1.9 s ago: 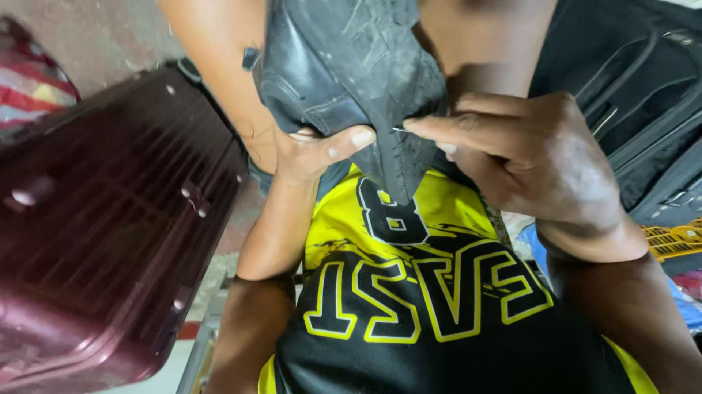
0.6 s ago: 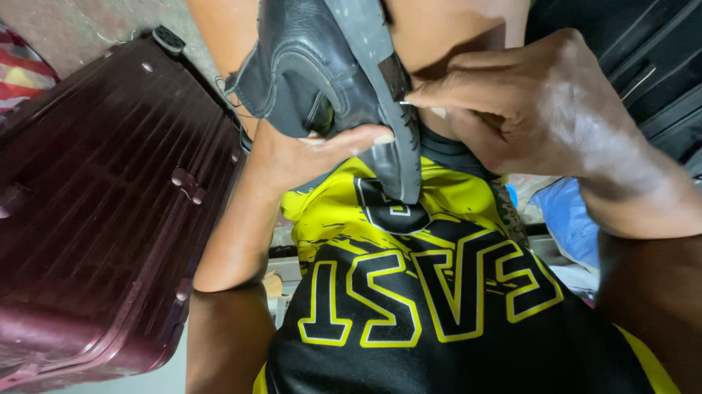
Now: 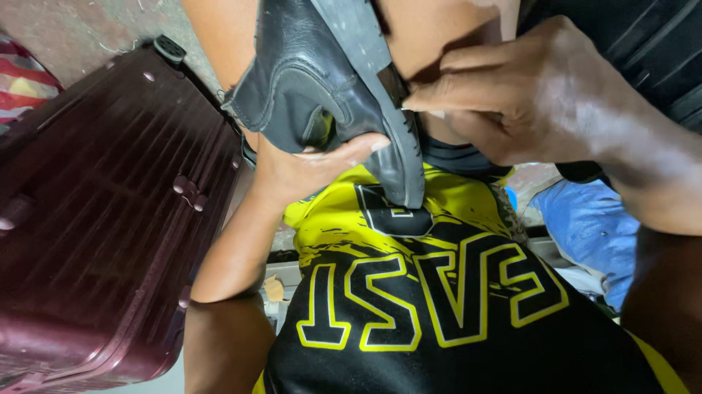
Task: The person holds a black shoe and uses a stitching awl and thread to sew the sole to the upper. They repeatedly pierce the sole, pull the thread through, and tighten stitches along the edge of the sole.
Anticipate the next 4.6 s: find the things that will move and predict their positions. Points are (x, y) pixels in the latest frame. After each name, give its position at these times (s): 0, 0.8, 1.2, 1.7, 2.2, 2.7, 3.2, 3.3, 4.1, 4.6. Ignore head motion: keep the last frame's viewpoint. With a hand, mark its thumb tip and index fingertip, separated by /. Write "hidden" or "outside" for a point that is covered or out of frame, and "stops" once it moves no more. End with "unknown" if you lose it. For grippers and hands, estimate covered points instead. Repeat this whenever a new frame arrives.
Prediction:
black leather ankle boot: (329, 82) (338, 80) (350, 71) (384, 40) (349, 55) (338, 63) (329, 70) (329, 67) (340, 69) (338, 74)
stitching awl with wooden handle: (408, 106) (452, 97) (484, 73) (509, 48) (499, 65) (486, 73) (440, 101) (431, 102) (419, 94) hidden
black stitching thread: hidden hidden (251, 123) (276, 117) hidden hidden hidden hidden hidden hidden
left hand: (381, 142)/(367, 109) (371, 138)/(355, 100) (152, 103)/(163, 115) (279, 126)/(232, 74) (209, 122)/(232, 134) (317, 81)/(325, 67) (315, 92)/(319, 75) (313, 98)/(317, 81) (338, 103)/(340, 82) (336, 106)/(337, 85)
right hand: (453, 108)/(419, 99) (436, 109)/(416, 100) (450, 86)/(437, 81) (481, 53)/(470, 53) (462, 76)/(443, 66) (448, 94)/(435, 84) (447, 115)/(415, 90) (447, 117)/(415, 91) (440, 101)/(421, 80) (429, 100)/(430, 86)

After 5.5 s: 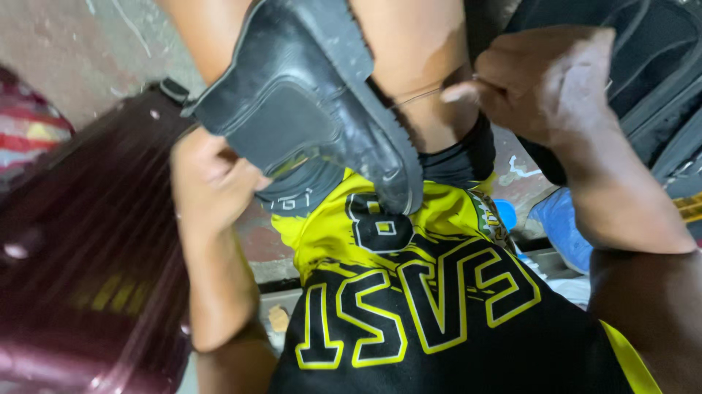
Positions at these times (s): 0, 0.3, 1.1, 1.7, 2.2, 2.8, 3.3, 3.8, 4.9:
black leather ankle boot: (313, 98) (324, 89) (307, 89) (307, 111) (287, 146) (274, 105) (277, 87) (267, 83) (297, 112)
stitching awl with wooden handle: hidden hidden (418, 121) (424, 115) (402, 111) (529, 130) (409, 115) hidden (411, 121)
black stitching thread: (419, 95) (415, 96) (355, 146) (285, 181) (233, 219) (304, 177) (372, 137) (397, 140) (404, 89)
left hand: (264, 138)/(265, 122) (345, 162)/(322, 147) (306, 149)/(301, 129) (268, 187)/(267, 170) (211, 228)/(207, 218) (315, 168)/(333, 144) (403, 169)/(369, 43) (402, 158)/(360, 32) (296, 143)/(288, 114)
right hand: (447, 93)/(511, 89) (436, 107)/(495, 98) (390, 116)/(371, 92) (391, 116)/(400, 112) (376, 123)/(348, 93) (471, 179)/(477, 147) (375, 113)/(377, 96) (537, 19)/outside (366, 156)/(372, 98)

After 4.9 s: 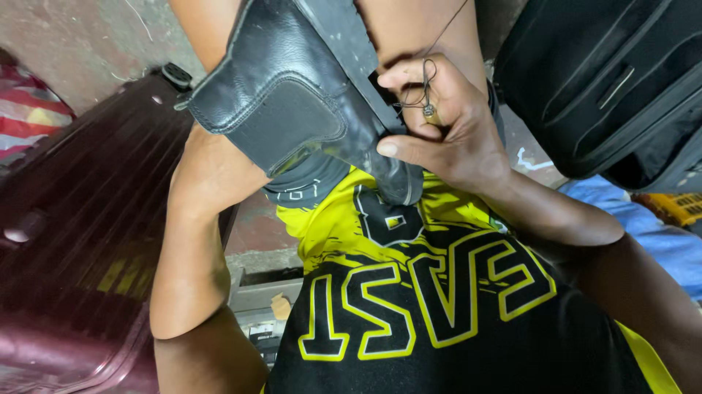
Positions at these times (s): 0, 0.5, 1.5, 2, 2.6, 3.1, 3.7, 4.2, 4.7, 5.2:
black leather ankle boot: (307, 98) (311, 85) (313, 82) (299, 100) (293, 104) (295, 111) (291, 110) (298, 99) (304, 90) (285, 116)
stitching awl with wooden handle: (429, 111) (423, 91) (422, 104) (419, 112) (414, 123) (407, 118) (527, 9) (491, 29) (460, 47) (580, 28)
black stitching thread: (422, 77) (343, 97) (222, 127) (434, 45) (437, 42) (452, 36) (454, 53) outside outside (436, 62)
left hand: (305, 132)/(297, 101) (301, 125)/(299, 92) (79, 114)/(83, 137) (297, 146)/(299, 124) (300, 162)/(279, 118) (297, 160)/(277, 127) (291, 179)/(277, 132) (314, 142)/(302, 85) (332, 206)/(324, 121) (281, 184)/(235, 120)
right hand: (379, 147)/(388, 85) (383, 142)/(391, 72) (373, 140)/(385, 66) (375, 159)/(373, 88) (383, 171)/(371, 85) (408, 170)/(401, 103) (534, 19)/(509, 59) (429, 48)/(448, 80) (436, 55)/(449, 93) outside

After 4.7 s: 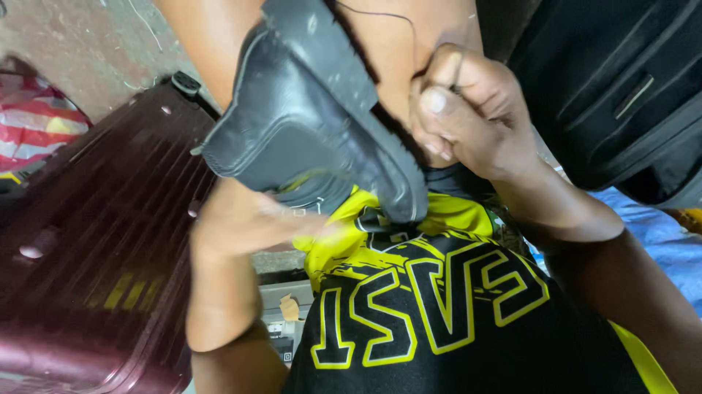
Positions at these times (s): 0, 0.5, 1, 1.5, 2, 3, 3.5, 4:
black leather ankle boot: (313, 120) (296, 135) (305, 146) (295, 148) (296, 146) (312, 129) (308, 133) (309, 117)
stitching awl with wooden handle: (453, 82) (575, 50) (381, 192) (326, 222) (329, 212) (368, 153) (377, 149) (370, 133)
black stitching thread: (408, 27) (438, 81) (398, 121) stops
left hand: (339, 223)/(331, 147) (293, 197)/(251, 139) (270, 196)/(244, 125) (276, 200)/(246, 130) (282, 197)/(250, 127) (348, 175)/(312, 143) (353, 182)/(323, 146) (363, 170)/(338, 158)
right hand: (431, 90)/(445, 121) (558, 13)/(522, 16) (407, 193)/(392, 186) (360, 218)/(338, 214) (364, 212)/(342, 204) (391, 146)/(376, 141) (402, 152)/(383, 140) (401, 129)/(376, 125)

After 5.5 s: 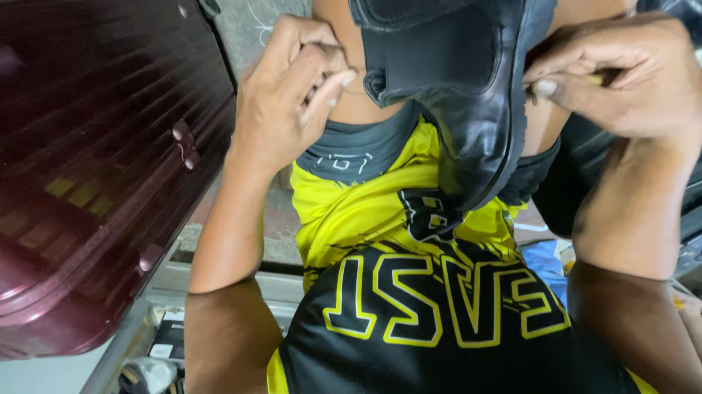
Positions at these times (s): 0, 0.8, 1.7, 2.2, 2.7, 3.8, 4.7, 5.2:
black leather ankle boot: (466, 71) (428, 69) (401, 64) (407, 73) (417, 69) (493, 49) (416, 71) (421, 45)
stitching awl with wooden handle: (587, 79) (560, 101) (524, 118) (489, 109) hidden (551, 121) (448, 124) (618, 131)
black stitching thread: (356, 82) hidden hidden hidden (515, 91) (612, 100) (470, 123) (589, 134)
left hand: (350, 71)/(330, 66) (355, 69)/(353, 89) (390, 111)/(393, 69) (391, 98)/(396, 69) (390, 94)/(390, 60) (458, 82)/(470, 49) (333, 142)/(356, 135) (460, 140)/(495, 55)
right hand: (538, 81)/(534, 72) (516, 103)/(506, 96) (500, 116)/(494, 104) (503, 112)/(513, 102) (520, 108)/(572, 112) (524, 107)/(533, 69) (463, 123)/(469, 115) (569, 151)/(579, 150)

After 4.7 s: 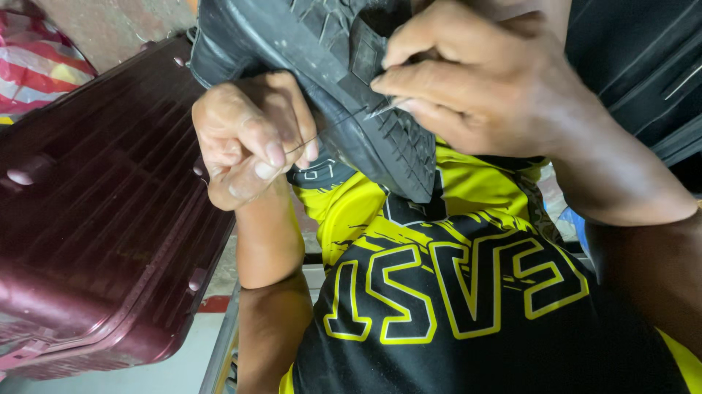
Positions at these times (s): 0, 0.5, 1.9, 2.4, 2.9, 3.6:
black leather ankle boot: (329, 66) (318, 40) (329, 51) (337, 44) (323, 56) (349, 61)
stitching awl with wooden handle: (393, 104) (566, 63) (527, 38) (479, 63) (463, 70) (478, 85)
black stitching thread: (324, 131) (469, 98) (458, 34) (455, 41) (201, 116) (441, 68)
left hand: (273, 161)/(279, 152) (405, 119)/(402, 18) (219, 78)/(227, 81) (338, 102)/(325, 63) (155, 81)/(138, 133) (334, 109)/(330, 77)
right hand: (413, 96)/(409, 88) (512, 104)/(524, 100) (506, 64)/outside (410, 115)/(446, 26) (400, 124)/(432, 38) (434, 133)/(460, 10)

